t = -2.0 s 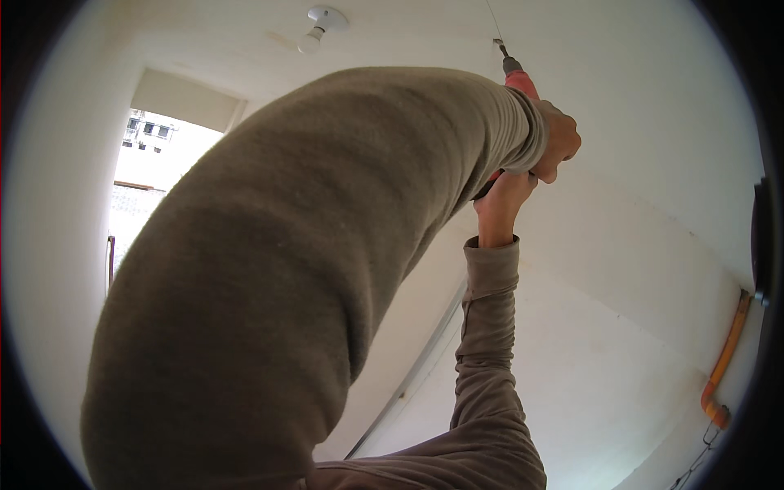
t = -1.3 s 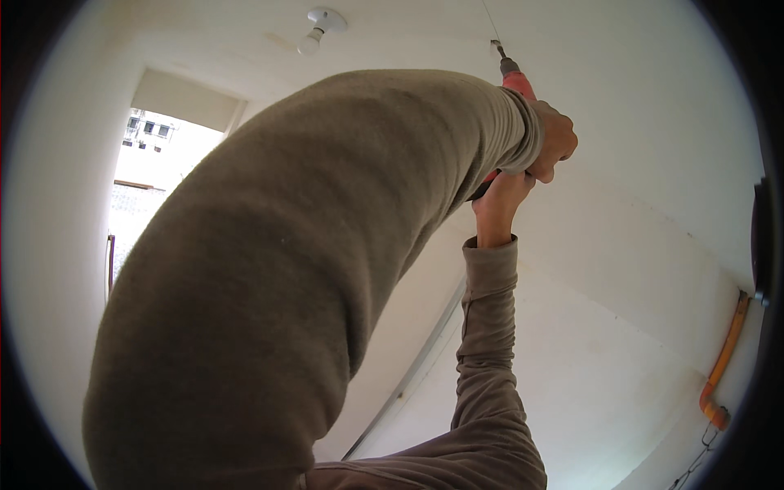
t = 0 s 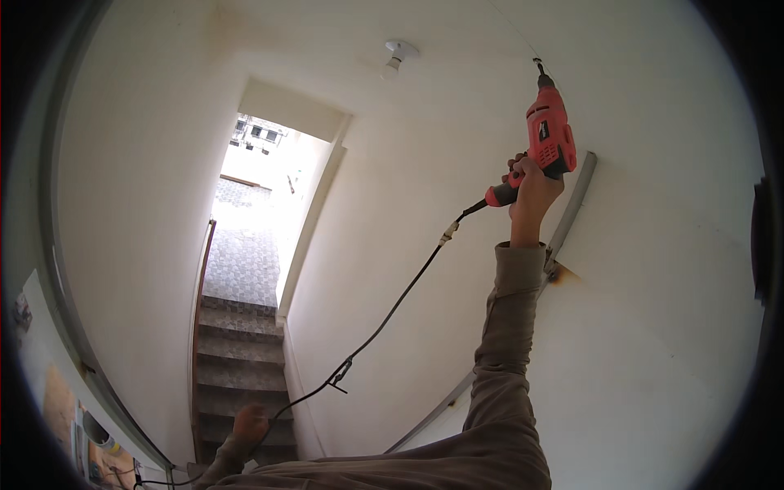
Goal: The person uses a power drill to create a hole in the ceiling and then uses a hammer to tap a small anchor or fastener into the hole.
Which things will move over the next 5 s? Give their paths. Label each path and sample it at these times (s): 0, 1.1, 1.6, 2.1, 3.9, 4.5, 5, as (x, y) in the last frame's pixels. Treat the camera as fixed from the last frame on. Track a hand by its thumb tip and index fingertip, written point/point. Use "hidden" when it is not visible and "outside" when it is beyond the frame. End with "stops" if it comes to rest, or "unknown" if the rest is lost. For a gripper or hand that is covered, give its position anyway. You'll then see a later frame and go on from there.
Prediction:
red corded power drill: (550, 132) (555, 97) stops
left hand: (264, 413)/(263, 402) (576, 169)/(568, 155) stops
right hand: (521, 154)/(531, 146) (537, 140)/(547, 140) (534, 141)/(554, 138) (541, 148)/(550, 142) (543, 145)/(559, 143) stops

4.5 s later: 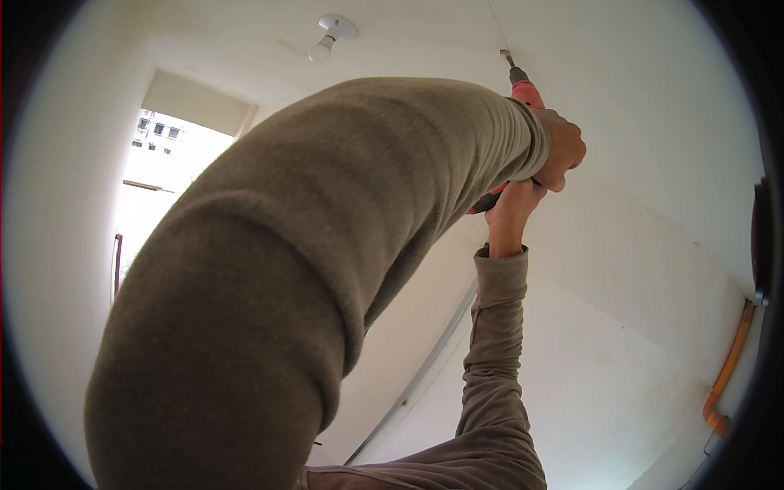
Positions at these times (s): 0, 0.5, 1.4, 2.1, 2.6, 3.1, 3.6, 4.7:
red corded power drill: (528, 97) (526, 96) (528, 100) (481, 148) (366, 321) (213, 425) hidden hidden
right hand: (518, 147)/(526, 141) (517, 147)/(525, 139) (519, 150)/(523, 146) (484, 209)/(487, 203) (374, 333)/(368, 335) (242, 426)/(240, 425) outside unknown

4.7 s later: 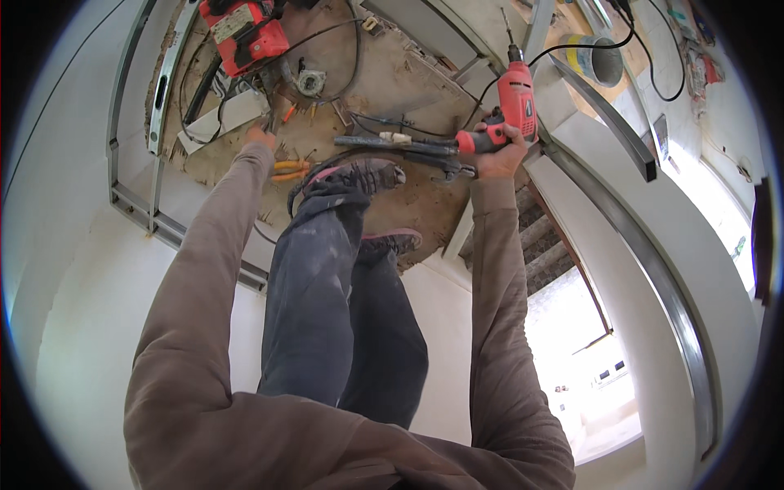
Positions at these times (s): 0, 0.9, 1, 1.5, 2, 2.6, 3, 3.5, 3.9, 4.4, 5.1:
red corded power drill: (517, 104) (476, 69) (476, 69) (476, 69) (476, 69) (476, 69) (476, 69) (476, 69) hidden hidden hidden
claw hammer with black handle: (202, 92) (202, 92) (202, 92) (202, 92) (209, 91) (217, 71) (192, 68) (337, 325) outside outside outside
small metal anchor: hidden (264, 127) (260, 126) (252, 150) hidden hidden hidden hidden hidden hidden outside
left hand: (267, 129)/(264, 118) (269, 129)/(266, 122) (267, 129)/(262, 123) (262, 147)/(255, 144) (224, 101)/(219, 103) (220, 76)/(208, 73) (207, 76)/(193, 83) (361, 300)/(342, 249) (532, 476)/(555, 456) outside outside
right hand: (508, 123)/(505, 104) (426, 146)/(422, 150) (419, 144)/(417, 148) (403, 155)/(400, 159) (431, 238)/(432, 239) (450, 290)/(448, 289) (453, 296)/(451, 296) (415, 356)/(411, 340) (516, 484)/(524, 473) (363, 484)/(366, 483) (343, 472)/(344, 468)

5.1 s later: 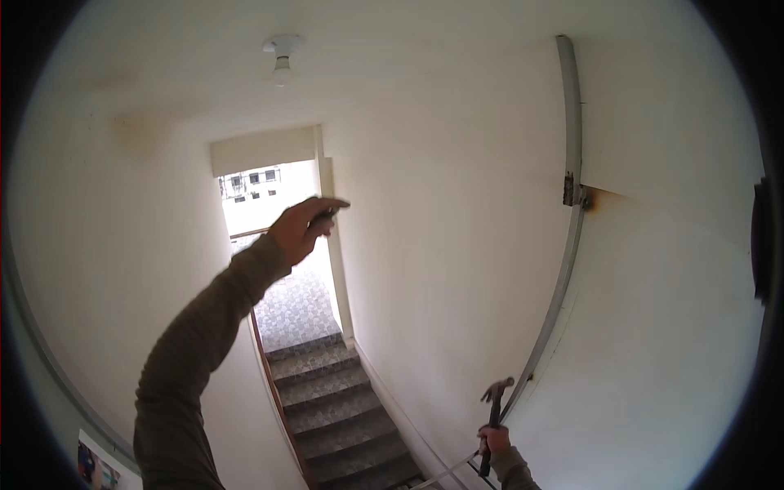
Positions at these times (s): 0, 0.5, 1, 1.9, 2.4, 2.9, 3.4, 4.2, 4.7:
claw hammer with black handle: (494, 414) (495, 306) (448, 192) (425, 120) (418, 50) (397, 24) (430, 57) (410, 30) (447, 67)
small metal anchor: (325, 217) outside outside outside outside outside outside outside outside
left hand: (333, 224)/(346, 214) outside outside outside outside outside outside outside outside
right hand: (483, 433)/(482, 433) (453, 322)/(459, 334) (430, 230)/(433, 237) (382, 137)/(393, 153) (364, 53)/(374, 69) (351, 41)/(360, 53) (360, 37)/(369, 51) (358, 41)/(367, 55) (381, 38)/(388, 56)

